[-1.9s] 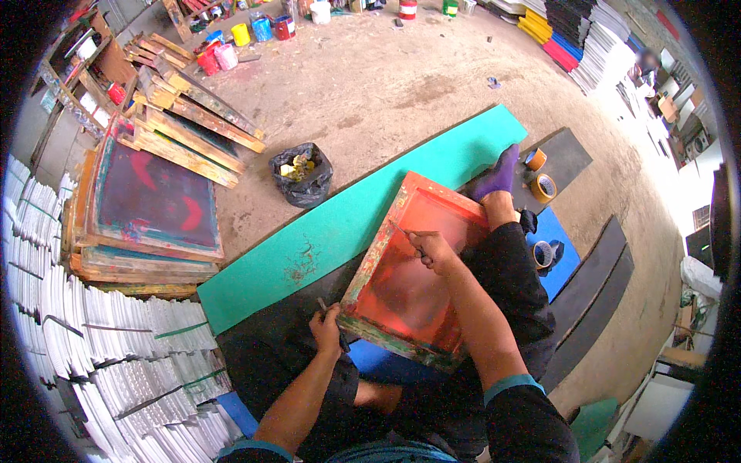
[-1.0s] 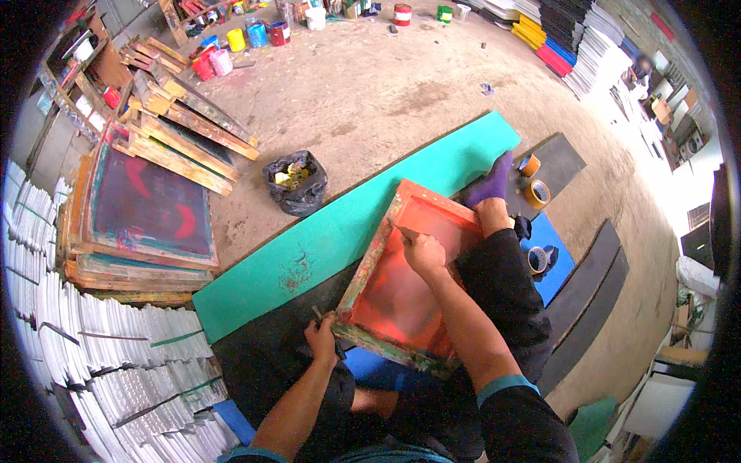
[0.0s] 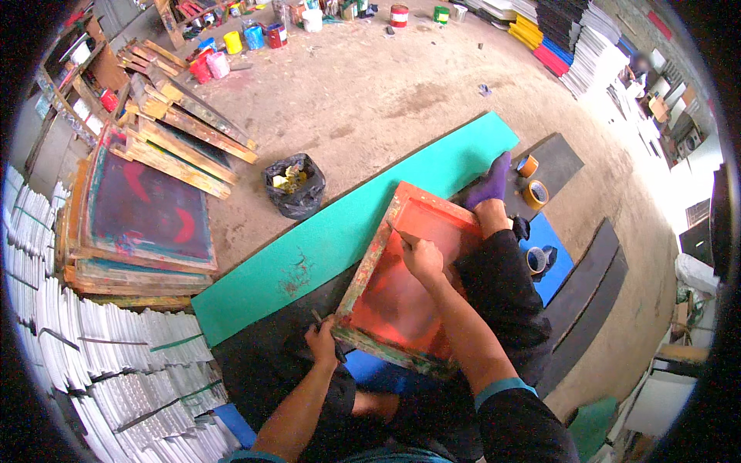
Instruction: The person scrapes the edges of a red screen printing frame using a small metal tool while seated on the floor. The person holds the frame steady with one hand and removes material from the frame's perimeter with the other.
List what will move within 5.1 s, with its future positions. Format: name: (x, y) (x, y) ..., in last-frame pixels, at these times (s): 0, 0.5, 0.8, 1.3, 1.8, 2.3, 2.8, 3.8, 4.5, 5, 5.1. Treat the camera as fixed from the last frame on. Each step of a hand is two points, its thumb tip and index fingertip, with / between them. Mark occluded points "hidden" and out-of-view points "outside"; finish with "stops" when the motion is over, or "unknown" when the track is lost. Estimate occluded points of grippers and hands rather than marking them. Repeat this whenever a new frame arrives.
right hand: (405, 244)/(403, 235) (404, 244)/(398, 233) (404, 234)/(399, 233) (414, 236)/(411, 231) (411, 234)/(408, 230) (407, 226)/(403, 229) (409, 250)/(406, 243) (405, 241)/(401, 233) stops

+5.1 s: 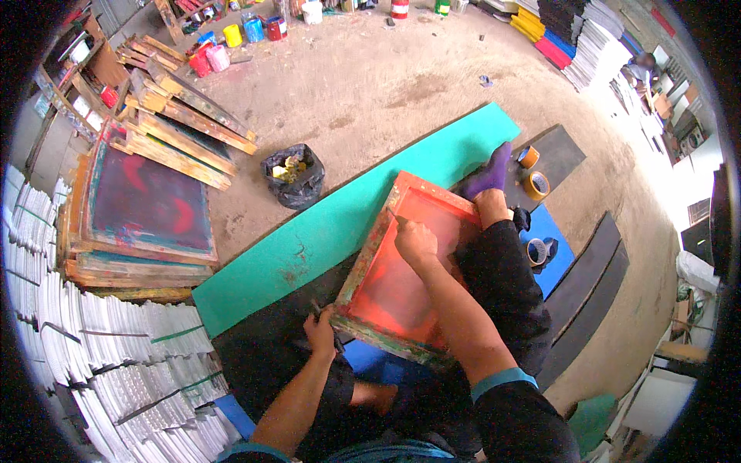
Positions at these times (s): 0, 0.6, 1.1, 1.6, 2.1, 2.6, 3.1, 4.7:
red-handled screwdriver: (399, 221) (403, 223) (407, 228) (411, 229) (413, 229) (409, 230) (407, 230) (416, 212)
right hand: (405, 231)/(401, 222) (407, 231)/(404, 227) (408, 234)/(404, 223) (409, 222)/(402, 224) (412, 238)/(410, 231) (410, 236)/(405, 228) (409, 233)/(406, 225) (419, 219)/(416, 215)

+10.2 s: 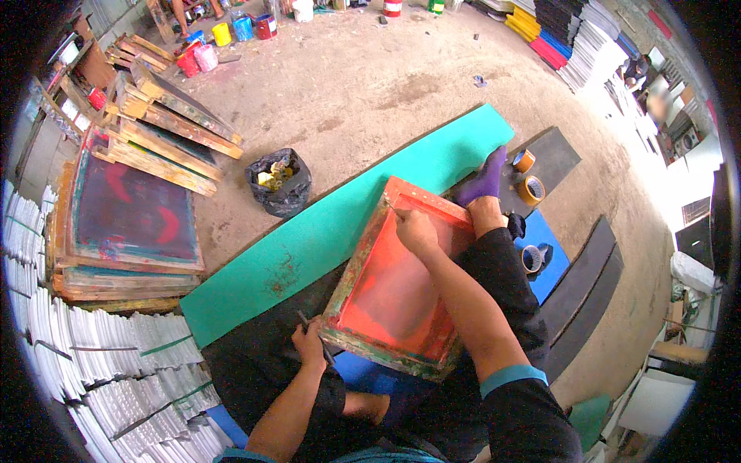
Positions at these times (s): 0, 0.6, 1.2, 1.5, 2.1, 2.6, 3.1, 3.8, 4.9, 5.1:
red-handled screwdriver: (398, 213) (406, 212) (405, 212) (402, 209) (400, 201) (398, 203) (407, 209) (405, 209) (402, 258) (395, 287)
black pliers: (313, 335) (312, 335) (312, 335) (312, 336) (312, 336) (311, 334) (313, 334) (313, 336) (314, 318) (318, 313)
left hand: (317, 322)/(319, 318) (317, 321)/(318, 317) (317, 323)/(319, 319) (317, 322)/(319, 320) (317, 323)/(319, 320) (316, 320)/(319, 318) (317, 320)/(319, 317) (317, 322)/(318, 319) (322, 311)/(321, 310) (328, 310)/(321, 308)
right hand: (402, 218)/(399, 215) (406, 214)/(405, 208) (407, 217)/(405, 212) (406, 213)/(404, 209) (403, 210)/(404, 210) (403, 212)/(400, 206) (408, 214)/(407, 210) (406, 214)/(404, 208) (394, 263)/(403, 252) (389, 292)/(398, 285)

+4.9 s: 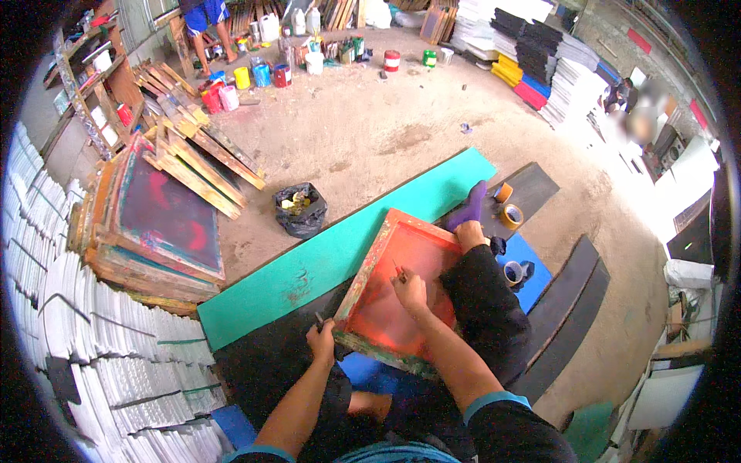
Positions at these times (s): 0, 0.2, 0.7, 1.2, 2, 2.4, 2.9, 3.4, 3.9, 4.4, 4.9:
red screen printing frame: (403, 289) (406, 287) (408, 284) (409, 288) (408, 278) (405, 277) (408, 274) (409, 270) (414, 274) (402, 267) (403, 267)
red-handled screwdriver: (401, 274) (395, 298) (405, 318) (453, 313) (464, 279) (465, 279) (472, 300) (480, 280) (480, 297) (456, 296) (420, 282)
black pliers: (323, 328) (327, 323) (327, 320) (328, 309) (347, 323) (354, 328) (366, 316) (392, 324) (383, 314) (383, 319) (380, 333)
left hand: (330, 321)/(330, 322) (337, 319)/(329, 320) (339, 323)/(331, 320) (340, 314)/(331, 309) (359, 330)/(343, 332) (362, 333)/(354, 329) (355, 321)/(373, 310) (390, 333)/(398, 316) (384, 324)/(390, 305) (389, 328)/(386, 307) (391, 321)/(384, 327)
right hand: (394, 277)/(401, 270) (390, 302)/(397, 298) (403, 331)/(414, 327) (444, 324)/(461, 321) (465, 287)/(471, 285) (460, 282)/(467, 274) (471, 302)/(478, 299) (483, 284)/(489, 277) (473, 303)/(493, 294) (453, 294)/(460, 291) (426, 291)/(432, 285)

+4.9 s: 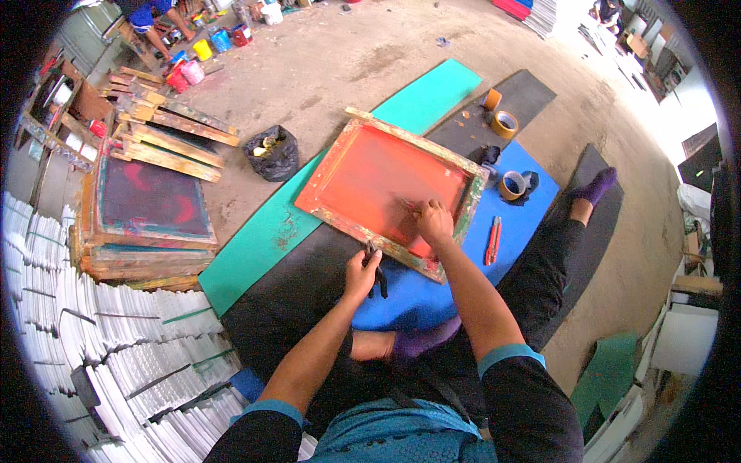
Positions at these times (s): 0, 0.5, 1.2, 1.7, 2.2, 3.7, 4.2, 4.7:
red-handled screwdriver: (411, 206) (407, 220) (407, 220) (407, 220) (407, 220) (407, 220) (407, 220) (383, 238)
black pliers: (374, 266) (414, 286) (432, 303) (435, 302) (447, 293) (380, 289) (417, 217) (419, 252)
left hand: (383, 252)/(378, 260) (424, 279)/(418, 277) (405, 285)/(402, 283) (405, 284)/(403, 281) (404, 286)/(402, 283) (285, 231)/(288, 238) (368, 236)/(369, 242) (390, 241)/(391, 247)
right hand: (419, 214)/(425, 207) (404, 298)/(403, 291) (422, 299)/(422, 304) (425, 301)/(430, 303) (443, 295)/(452, 299) (375, 294)/(379, 290) (424, 227)/(427, 223) (413, 260)/(419, 262)

